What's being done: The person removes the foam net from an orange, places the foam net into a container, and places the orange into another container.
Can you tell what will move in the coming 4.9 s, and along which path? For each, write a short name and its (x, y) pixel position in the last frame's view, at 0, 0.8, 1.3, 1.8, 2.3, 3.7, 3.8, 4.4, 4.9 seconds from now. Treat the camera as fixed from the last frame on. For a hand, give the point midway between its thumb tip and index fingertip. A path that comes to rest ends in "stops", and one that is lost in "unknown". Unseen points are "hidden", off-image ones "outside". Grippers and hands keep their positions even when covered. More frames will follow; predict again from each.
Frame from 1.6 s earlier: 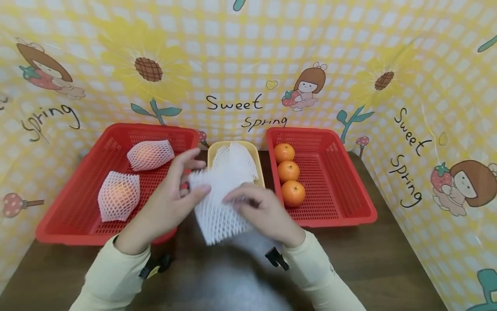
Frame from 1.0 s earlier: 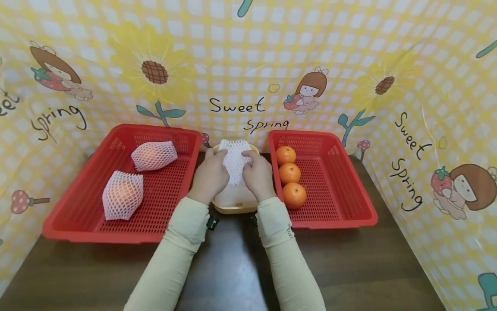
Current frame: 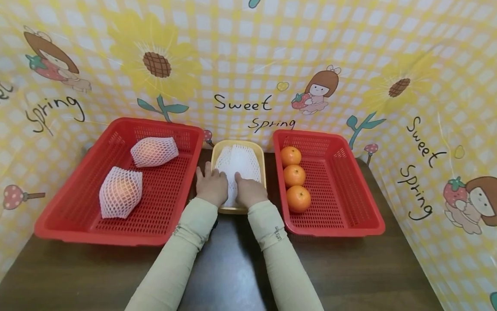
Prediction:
white foam net: (233, 181) (230, 182) (224, 185) (244, 180) stops
white foam net: (120, 193) (120, 193) (120, 193) (129, 189) (145, 180) (207, 209) (208, 209) (214, 196) (205, 215)
orange: (121, 191) (121, 191) (121, 191) (129, 188) (143, 179) (207, 207) (212, 207) (231, 195) (284, 162)
left hand: (216, 180) (216, 179) (186, 171) (125, 175) (141, 175) (199, 201) (199, 199) (193, 188) (184, 201)
right hand: (229, 182) (228, 182) (221, 177) (218, 187) (225, 193) (209, 211) (210, 210) (221, 193) (273, 158)

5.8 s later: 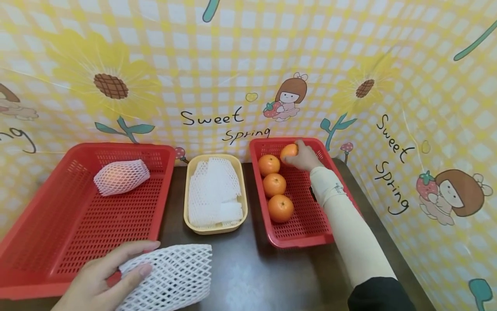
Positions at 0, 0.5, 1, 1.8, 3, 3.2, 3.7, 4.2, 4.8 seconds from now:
white foam net: (169, 276) (178, 277) (179, 282) (192, 290) (208, 164) (207, 162) (206, 188) (205, 195) (206, 198)
orange: (290, 155) (289, 163) stops
left hand: (148, 253) (158, 255) (161, 257) (179, 256) (191, 149) (190, 149) (192, 171) (194, 175) (198, 179)
right hand: (280, 149) (279, 158) (279, 161) (268, 148) (214, 147) (213, 149) (209, 169) (207, 174) (204, 183)

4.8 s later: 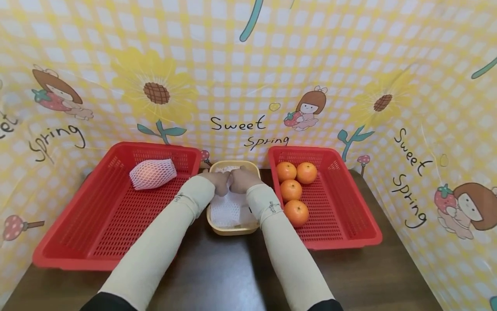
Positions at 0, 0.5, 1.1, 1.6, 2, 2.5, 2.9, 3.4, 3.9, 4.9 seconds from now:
white foam net: (152, 174) (152, 174) (152, 174) (156, 173) (162, 170) (173, 160) (197, 169) (211, 179) (218, 176) (216, 175)
orange: (148, 174) (148, 174) (148, 174) (151, 173) (157, 171) (167, 161) (191, 170) (207, 178) (218, 174) (252, 182)
left hand: (220, 180) (222, 179) (213, 168) (143, 165) (154, 171) (165, 160) (189, 169) (202, 176) (203, 177) (182, 174)
right hand: (225, 183) (224, 180) (227, 170) (228, 159) (222, 161) (217, 163) (214, 167) (222, 177) (219, 176) (247, 172)

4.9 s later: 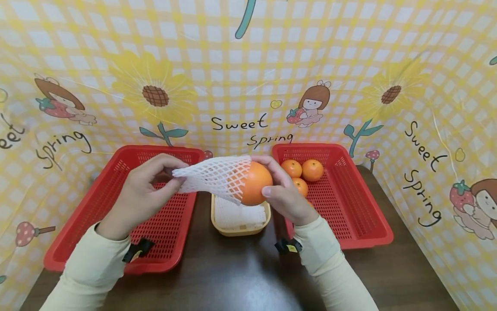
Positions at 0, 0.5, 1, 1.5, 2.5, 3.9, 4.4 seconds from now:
white foam net: (216, 177) (202, 181) (198, 184) (202, 187) (201, 201) (234, 165) (239, 160)
orange: (252, 183) (285, 177) (331, 159) (325, 172) (319, 190) stops
left hand: (180, 177) (165, 177) (168, 179) (174, 181) (178, 182) (211, 142) (222, 149)
right hand: (247, 173) (282, 168) (324, 154) (314, 169) (307, 183) (239, 147) (236, 151)

